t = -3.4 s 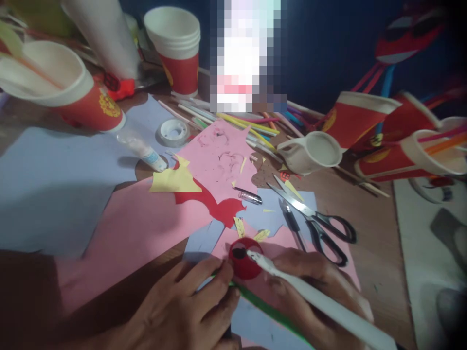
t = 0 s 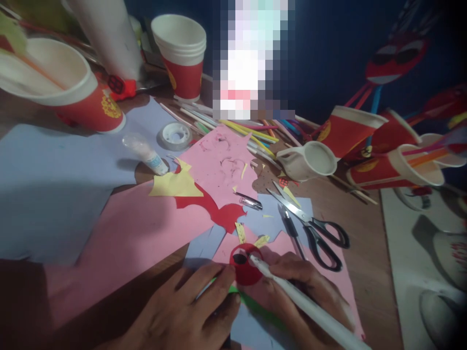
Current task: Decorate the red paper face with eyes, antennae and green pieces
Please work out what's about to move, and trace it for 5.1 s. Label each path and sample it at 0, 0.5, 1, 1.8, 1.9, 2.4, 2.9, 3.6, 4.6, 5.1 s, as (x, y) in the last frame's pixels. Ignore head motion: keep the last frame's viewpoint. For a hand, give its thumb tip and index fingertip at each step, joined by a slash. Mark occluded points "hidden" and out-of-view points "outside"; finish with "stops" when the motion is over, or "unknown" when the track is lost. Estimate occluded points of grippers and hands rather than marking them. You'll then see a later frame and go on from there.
white marker pen: (315, 310) (310, 314) (305, 313) (302, 312) (302, 312) (298, 312) (299, 313) (363, 293) (340, 304) (329, 310)
left hand: (246, 341)/(238, 300) (248, 344)/(237, 301) (249, 342)/(236, 299) (246, 344)/(235, 300) (245, 344)/(235, 300) (246, 338)/(237, 300) (245, 341)/(237, 301) (242, 342)/(238, 302) (249, 316)/(252, 308) (250, 307)/(253, 306)

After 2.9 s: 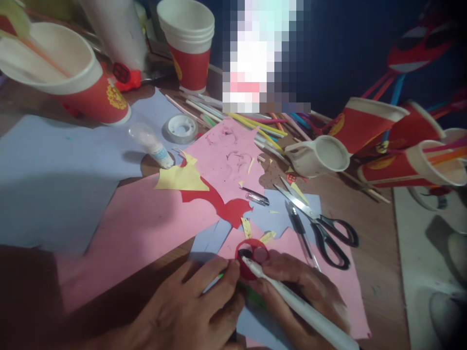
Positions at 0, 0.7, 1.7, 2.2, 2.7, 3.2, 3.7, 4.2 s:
white marker pen: (306, 310) (376, 293) (350, 304) (338, 308) (335, 309) (338, 310) (330, 315) hidden
left hand: (250, 335)/(242, 295) (247, 335)/(243, 296) (255, 310)/(257, 303) (256, 302)/(258, 301) (258, 307)/(259, 300) (264, 320)/(259, 303) (277, 343)/(258, 303) (271, 338)/(258, 299)
right hand: (265, 281)/(265, 271) (323, 260)/(329, 254) unknown

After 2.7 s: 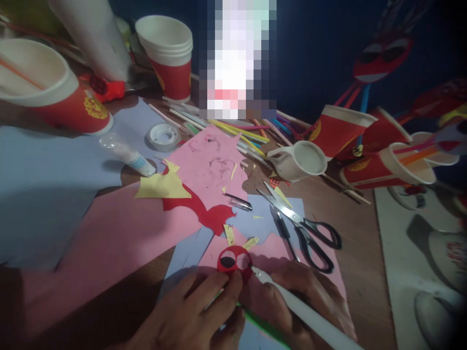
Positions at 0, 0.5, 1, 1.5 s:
left hand: (239, 318)/(241, 311) (245, 332)/(241, 314) outside/(241, 313) outside/(241, 309)
right hand: (267, 276)/(265, 254) (271, 282)/(268, 274) (265, 285)/(262, 274) unknown

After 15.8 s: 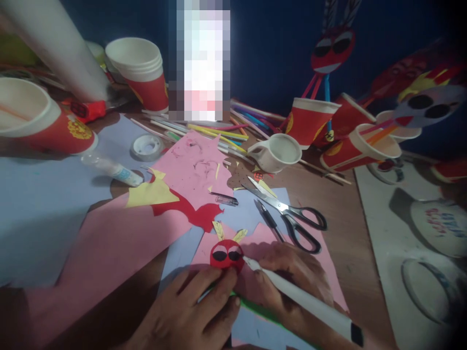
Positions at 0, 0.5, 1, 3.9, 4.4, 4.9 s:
white marker pen: hidden (299, 298) (321, 297) (312, 291) (302, 310) outside
black marker cap: hidden (228, 344) hidden (228, 343) (224, 342) (163, 325)
left hand: (244, 342)/(235, 302) (244, 340)/(236, 302) (243, 340)/(237, 302) (243, 347)/(234, 309) (239, 343)/(236, 309) (168, 333)/(186, 295)

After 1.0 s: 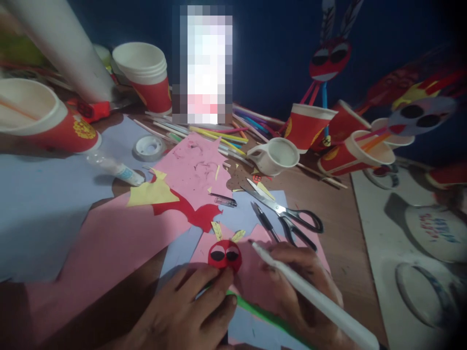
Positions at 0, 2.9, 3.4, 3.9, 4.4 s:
white marker pen: (315, 297) (307, 291) (297, 309) outside outside
black marker cap: hidden (225, 341) (221, 340) (162, 321) (140, 338)
left hand: (240, 339)/(234, 301) (239, 345)/(231, 308) (235, 341)/(233, 307) (167, 330)/(184, 293) (133, 332)/(166, 313)
right hand: (272, 270)/(272, 259) (260, 272)/(255, 260) (268, 287)/(260, 269) outside outside

